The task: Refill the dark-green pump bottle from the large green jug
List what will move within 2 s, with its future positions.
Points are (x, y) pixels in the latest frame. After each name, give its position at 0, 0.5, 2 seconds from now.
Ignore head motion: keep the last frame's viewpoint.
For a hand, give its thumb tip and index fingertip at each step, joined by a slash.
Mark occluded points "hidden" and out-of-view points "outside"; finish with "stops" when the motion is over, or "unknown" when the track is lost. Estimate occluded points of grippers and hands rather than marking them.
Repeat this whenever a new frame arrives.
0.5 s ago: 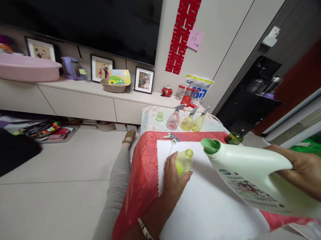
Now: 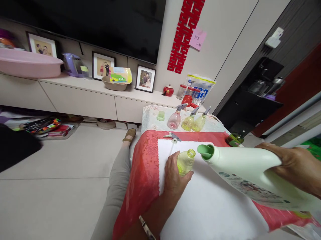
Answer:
large pale green detergent jug: (253, 176) (252, 172) (253, 165)
right hand: (267, 166)/(252, 154) (267, 165)/(248, 154) (270, 159)/(255, 149)

